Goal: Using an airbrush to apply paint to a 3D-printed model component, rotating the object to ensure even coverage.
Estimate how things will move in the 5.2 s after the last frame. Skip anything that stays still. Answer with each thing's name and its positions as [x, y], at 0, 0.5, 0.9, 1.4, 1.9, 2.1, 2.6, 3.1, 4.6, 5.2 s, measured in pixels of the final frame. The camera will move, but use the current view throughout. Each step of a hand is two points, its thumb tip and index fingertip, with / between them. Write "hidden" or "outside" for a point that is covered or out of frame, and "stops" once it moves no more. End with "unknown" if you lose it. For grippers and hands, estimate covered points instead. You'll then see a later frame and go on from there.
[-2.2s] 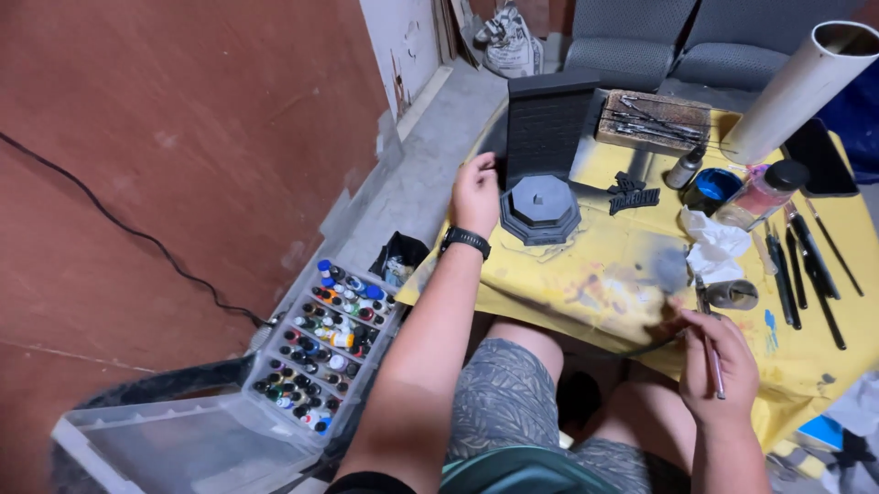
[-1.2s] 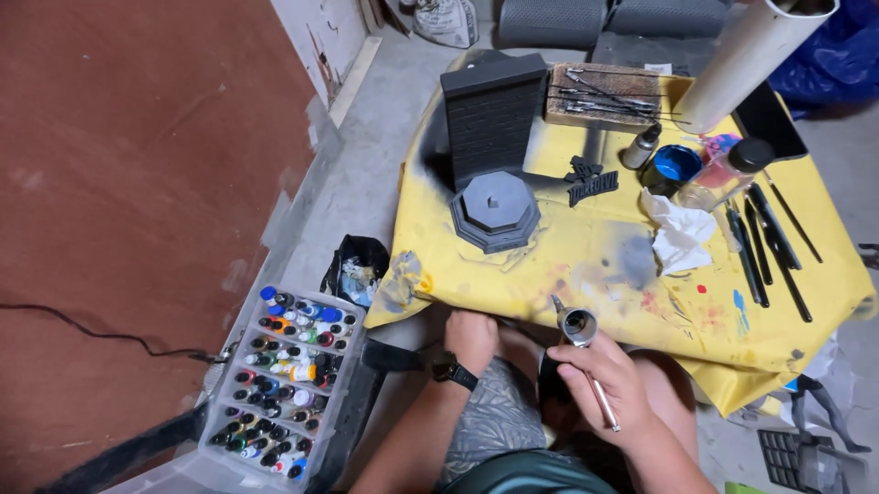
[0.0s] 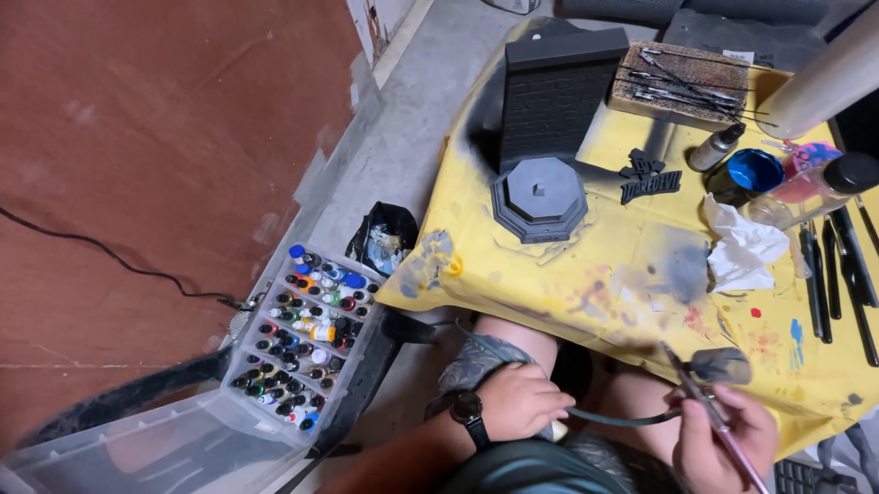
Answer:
airbrush with red handle and gray paint cup: [706, 401] [752, 330] [675, 284] [622, 261] [617, 266] [617, 266] [622, 266] [630, 252] [597, 272] [579, 263]
dark green air hose: [604, 419] [617, 389] [592, 383] [579, 379] [578, 382] [578, 382] [578, 382] [581, 371] [573, 385] [567, 379]
left hand: [564, 413]/[571, 402] [552, 397]/[574, 384] [553, 393]/[550, 388] [549, 388]/[548, 382] stops
right hand: [690, 402]/[720, 391] [743, 330]/[768, 317] [658, 279]/[676, 261] [609, 255]/[622, 241] [605, 261]/[621, 248] [604, 262]/[621, 251] [609, 261]/[627, 251] [619, 244]/[636, 237] [584, 268]/[603, 256] [566, 260]/[584, 247]

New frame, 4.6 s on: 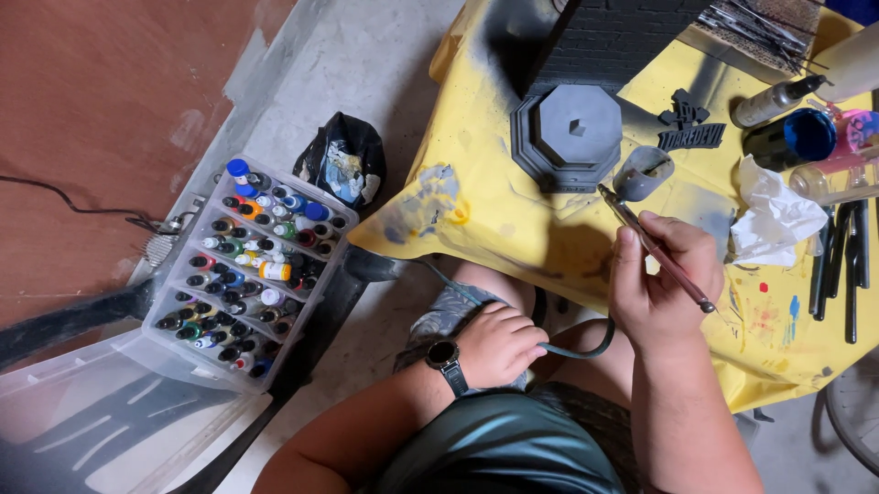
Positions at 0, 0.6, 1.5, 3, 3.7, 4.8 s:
airbrush with red handle and gray paint cup: [647, 239] [627, 226] [614, 198] [624, 156] [654, 148] [613, 182]
dark green air hose: [585, 355] [579, 349] [572, 334] [565, 306] [570, 298] [572, 326]
right hand: [632, 233]/[658, 221] [612, 220]/[637, 208] [603, 184]/[621, 177] [610, 151]/[633, 140] [641, 143]/[666, 135] [600, 177]/[621, 164]

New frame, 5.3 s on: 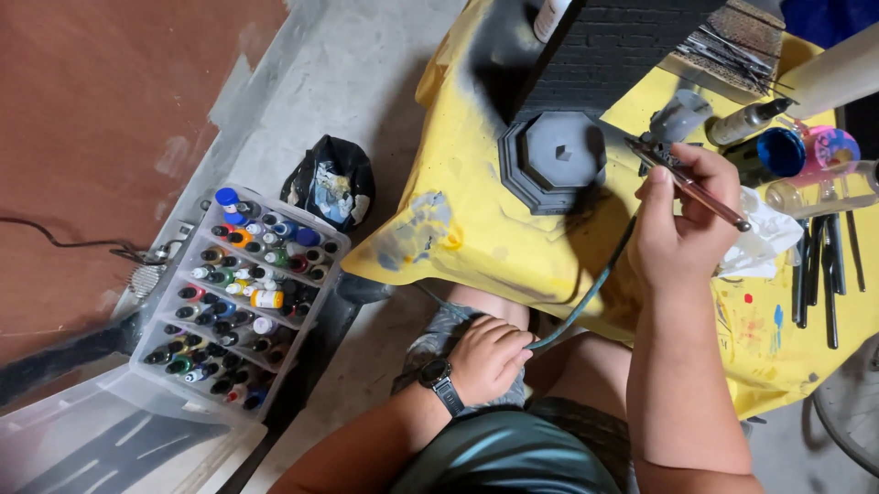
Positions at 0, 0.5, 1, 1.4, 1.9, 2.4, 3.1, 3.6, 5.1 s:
airbrush with red handle and gray paint cup: [677, 176] [656, 167] [672, 181] [675, 185] [722, 229] [720, 188] [694, 167] [700, 187] [709, 235]
dark green air hose: [577, 313] [573, 311] [583, 318] [586, 320] [606, 332] [610, 305] [599, 299] [608, 317] [605, 346]
right hand: [664, 171]/[682, 153] [643, 161]/[660, 151] [660, 176]/[679, 166] [660, 181]/[680, 172] [707, 219]/[728, 206] [708, 181]/[715, 164] [679, 164]/[692, 153] [685, 183]/[698, 173] [695, 226]/[711, 209]

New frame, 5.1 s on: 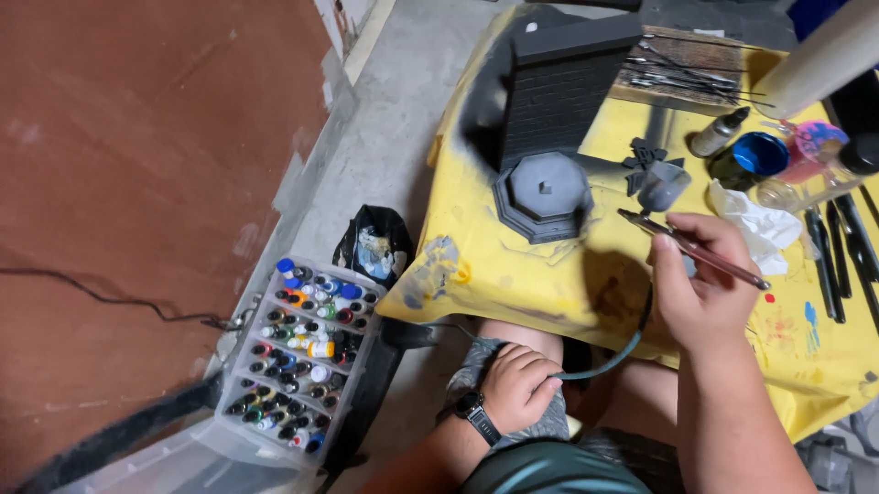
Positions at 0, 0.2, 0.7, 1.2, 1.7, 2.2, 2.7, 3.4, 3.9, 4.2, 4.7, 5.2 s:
airbrush with red handle and gray paint cup: [681, 243] [683, 267] [644, 272] [635, 272] [629, 270] [610, 250] [622, 213] [641, 209] [639, 210] [647, 215] [645, 229] [644, 241]
dark green air hose: [614, 361] [612, 373] [593, 380] [592, 382] [588, 379] [584, 363] [580, 338] [590, 337] [590, 339] [597, 347] [597, 356] [598, 368]
right hand: [666, 237]/[679, 220] [664, 259]/[682, 242] [626, 267]/[650, 252] [620, 269]/[643, 254] [613, 266]/[633, 253] [594, 243]/[614, 229] [605, 207]/[621, 195] [626, 204]/[642, 194] [625, 205]/[641, 195] [634, 213]/[651, 204] [633, 224]/[649, 215] [632, 237]/[648, 228]

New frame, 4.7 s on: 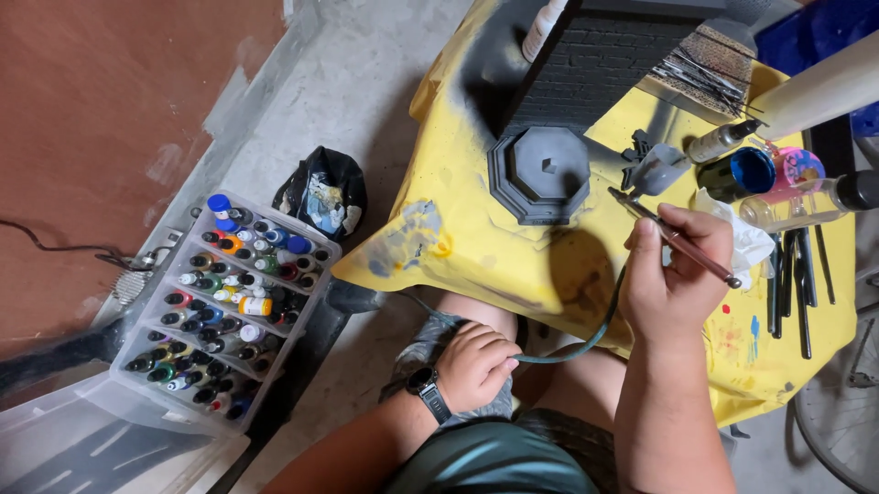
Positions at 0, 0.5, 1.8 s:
airbrush with red handle and gray paint cup: [663, 229] [658, 242] [625, 191]
dark green air hose: [580, 351] [578, 363] [563, 327]
right hand: [651, 222]/[670, 215] [647, 235]/[665, 229] [606, 182]/[625, 172]

